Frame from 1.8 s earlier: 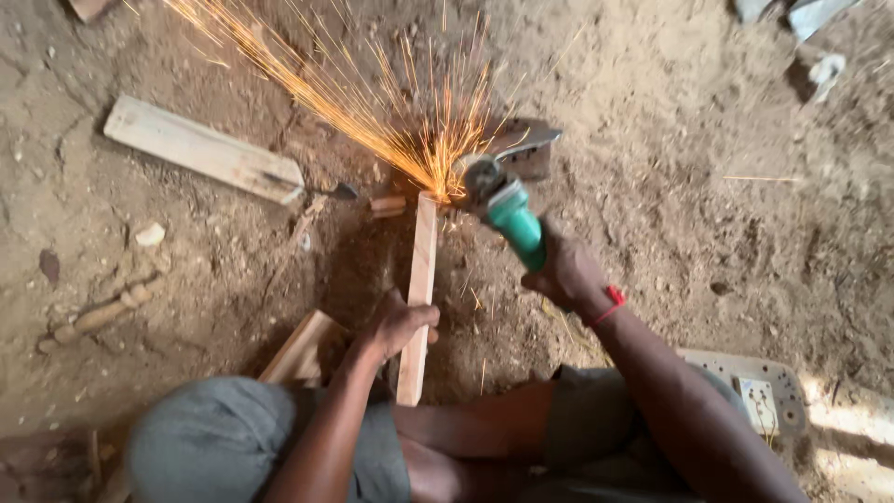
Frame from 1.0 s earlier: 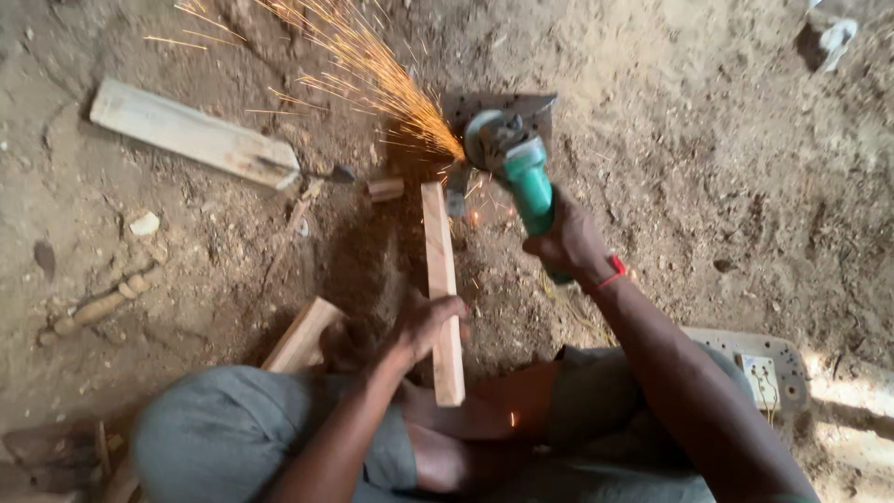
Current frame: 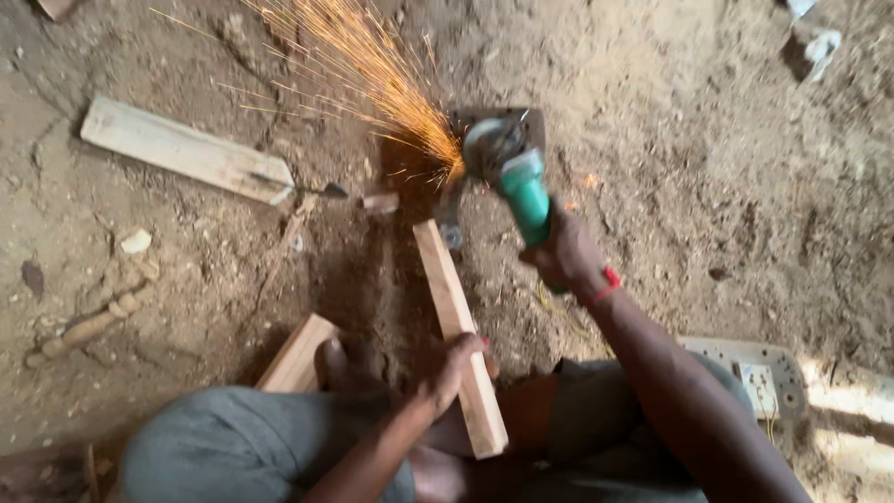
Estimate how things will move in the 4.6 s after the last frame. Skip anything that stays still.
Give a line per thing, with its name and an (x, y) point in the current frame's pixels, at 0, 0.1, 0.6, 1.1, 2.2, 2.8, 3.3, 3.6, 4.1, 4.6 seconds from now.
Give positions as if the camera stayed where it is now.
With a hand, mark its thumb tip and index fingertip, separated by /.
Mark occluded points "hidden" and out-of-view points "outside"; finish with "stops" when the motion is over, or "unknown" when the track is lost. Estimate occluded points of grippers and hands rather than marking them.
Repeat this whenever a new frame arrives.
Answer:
green angle grinder: (520, 183) (516, 194) (543, 158) (516, 192) (511, 239) (540, 225) (600, 197) (616, 183) (563, 162) (527, 160)
wooden board with curved blade: (451, 310) (453, 311) (459, 312) (455, 321) (293, 256) (351, 245) (384, 225) (362, 290) (419, 206) (417, 195)
left hand: (480, 334)/(486, 349) (479, 335)/(488, 347) (488, 348)/(491, 356) (483, 340)/(492, 347) (264, 271)/(276, 254) (364, 248)/(321, 197) (422, 266)/(352, 199) (253, 289)/(267, 275) (324, 219)/(367, 226) (382, 204)/(385, 199)
right hand: (526, 253)/(547, 193) (526, 252)/(546, 191) (530, 235)/(550, 194) (527, 246)/(548, 194) (524, 310)/(520, 256) (549, 288)/(556, 246) (586, 261)/(602, 231) (590, 242)/(608, 210) (553, 225)/(575, 174) (534, 220)/(552, 160)

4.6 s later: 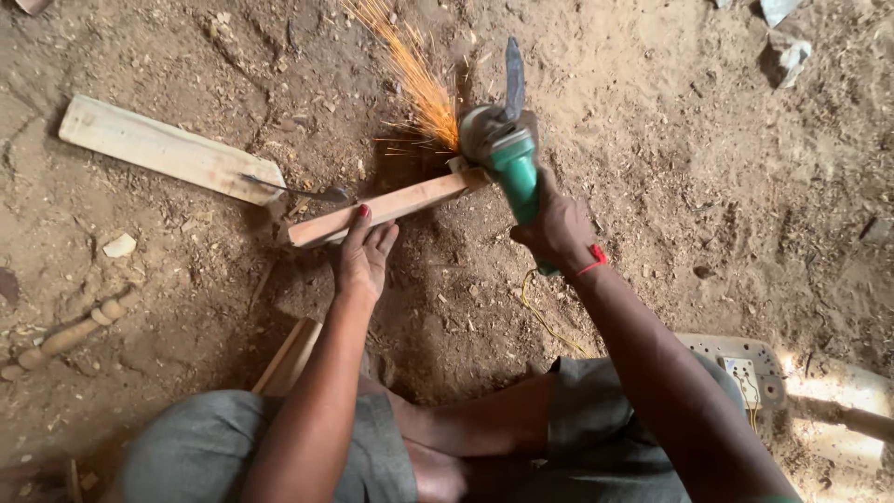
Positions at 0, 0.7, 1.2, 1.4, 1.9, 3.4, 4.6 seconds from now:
green angle grinder: (513, 168) (535, 173) (531, 169) (527, 186) (525, 179) (532, 152) (530, 163)
right hand: (520, 228)/(537, 167) (538, 239)/(557, 198) (531, 237)/(554, 199) (538, 243)/(553, 203) (540, 236)/(553, 202) (537, 222)/(554, 182) (522, 232)/(544, 194)

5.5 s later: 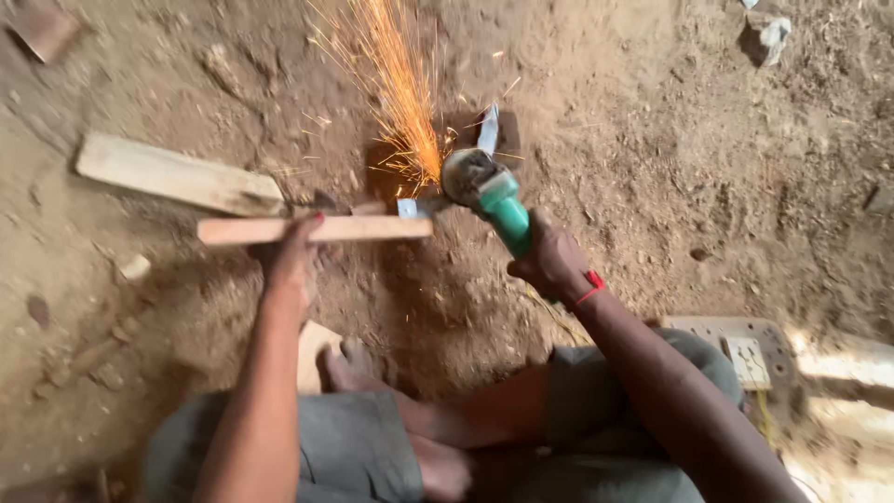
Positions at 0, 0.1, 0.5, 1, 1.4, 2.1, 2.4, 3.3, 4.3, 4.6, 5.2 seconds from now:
green angle grinder: (497, 203) (505, 206) (533, 155) (495, 207) (512, 201) (539, 142) (534, 148) (526, 167) (522, 180) (518, 197) (504, 199)
left hand: (317, 230)/(314, 226) (314, 227)/(312, 226) (312, 230)/(314, 227) (312, 222)/(312, 222) (309, 226)/(303, 223) (304, 227)/(305, 226) (307, 230)/(307, 226) (313, 220)/(319, 214) (305, 204)/(306, 198) (305, 199)/(299, 200) (309, 195)/(288, 209)
right hand: (513, 267)/(527, 229) (520, 261)/(531, 217) (547, 216)/(561, 180) (520, 260)/(525, 225) (539, 255)/(544, 226) (548, 205)/(564, 171) (542, 206)/(559, 172) (534, 221)/(551, 186) (537, 237)/(552, 202) (534, 245)/(549, 201) (531, 247)/(540, 212)

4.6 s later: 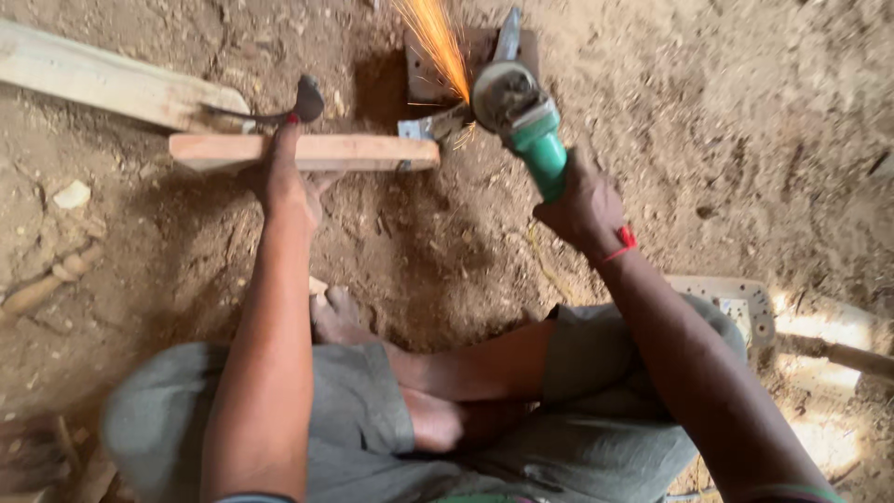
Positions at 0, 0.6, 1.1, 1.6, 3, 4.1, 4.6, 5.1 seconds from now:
green angle grinder: (536, 140) (520, 141) (539, 103) (514, 115) (526, 132) (575, 76) (573, 59) (561, 101)
wooden board with curved blade: (326, 151) (329, 152) (336, 137) (334, 149) (333, 151) (332, 168) (328, 167) (326, 163)
left hand: (290, 121)/(284, 122) (295, 117)/(271, 131) (302, 121)/(268, 140) (305, 121)/(276, 144) (316, 122)/(254, 140) (291, 148)/(293, 146) (282, 137)/(280, 136) (284, 127)/(282, 134)
right hand: (548, 196)/(571, 147) (544, 198)/(559, 159) (542, 184)/(562, 151) (538, 184)/(552, 149) (509, 197)/(535, 163) (574, 147)/(595, 110) (584, 134)/(601, 103) (589, 155)/(599, 121)

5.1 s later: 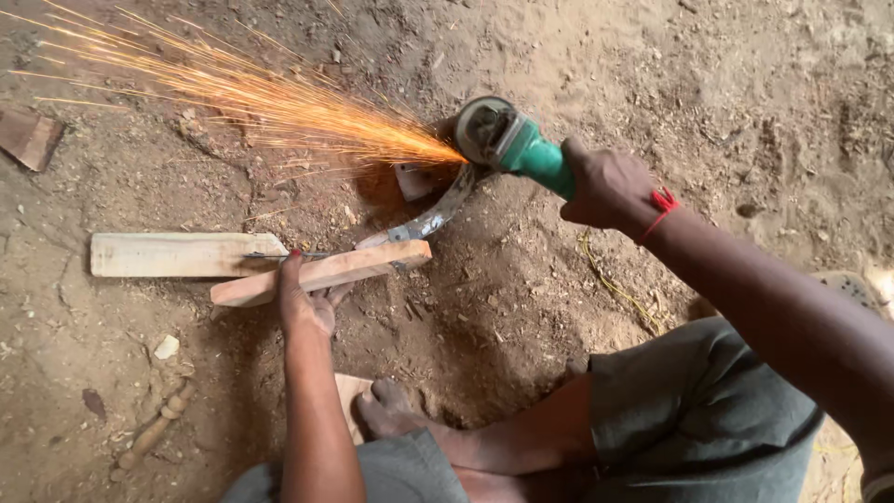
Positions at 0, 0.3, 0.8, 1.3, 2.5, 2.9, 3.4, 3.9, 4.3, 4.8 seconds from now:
green angle grinder: (528, 152) (525, 154) (525, 153) (501, 174) (484, 209) (497, 195) (520, 107) (481, 233) (508, 171) (528, 111)
wooden board with curved blade: (341, 270) (338, 268) (338, 264) (340, 263) (330, 261) stops
left hand: (296, 254)/(302, 256) (295, 255)/(301, 253) (296, 255)/(297, 253) (301, 250)/(300, 250) (309, 253)/(244, 271) (294, 259)/(248, 268) (292, 255)/(240, 267) (298, 243)/(234, 257) (296, 252)/(260, 258) (295, 258)/(240, 265)
right hand: (574, 191)/(571, 157) (577, 195)/(572, 165) (571, 216)/(568, 178) (558, 223)/(550, 185) (493, 273)/(507, 233) (521, 256)/(530, 221) (536, 172)/(551, 132) (496, 290)/(502, 233) (534, 233)/(540, 195) (546, 169)/(555, 134)

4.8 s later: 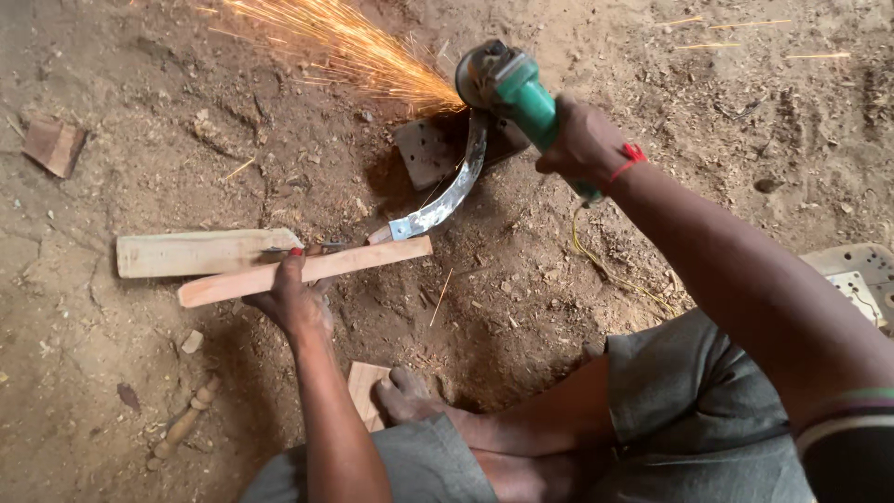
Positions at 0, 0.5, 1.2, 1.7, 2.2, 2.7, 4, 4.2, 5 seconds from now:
green angle grinder: (525, 102) (512, 148) (479, 236) (484, 232) (519, 123) (487, 238) (615, 161) (592, 165) (557, 143)
wooden board with curved blade: (327, 265) (326, 269) (313, 267) (321, 272) (322, 270) (328, 268) (372, 369) (452, 390) (490, 341)
left hand: (296, 259)/(243, 267) (297, 253)/(249, 265) (298, 250)/(222, 274) (305, 252)/(218, 283) (308, 260)/(214, 287) (314, 255)/(228, 282) (305, 419)/(324, 340) (432, 408)/(481, 352) (541, 397)/(527, 371)
right hand: (545, 161)/(554, 125) (533, 207)/(543, 170) (483, 299)/(495, 245) (491, 295)/(504, 244) (535, 191)/(551, 149) (508, 300)/(510, 250) (608, 237)/(615, 191) (591, 238)/(599, 191) (573, 212)/(580, 178)

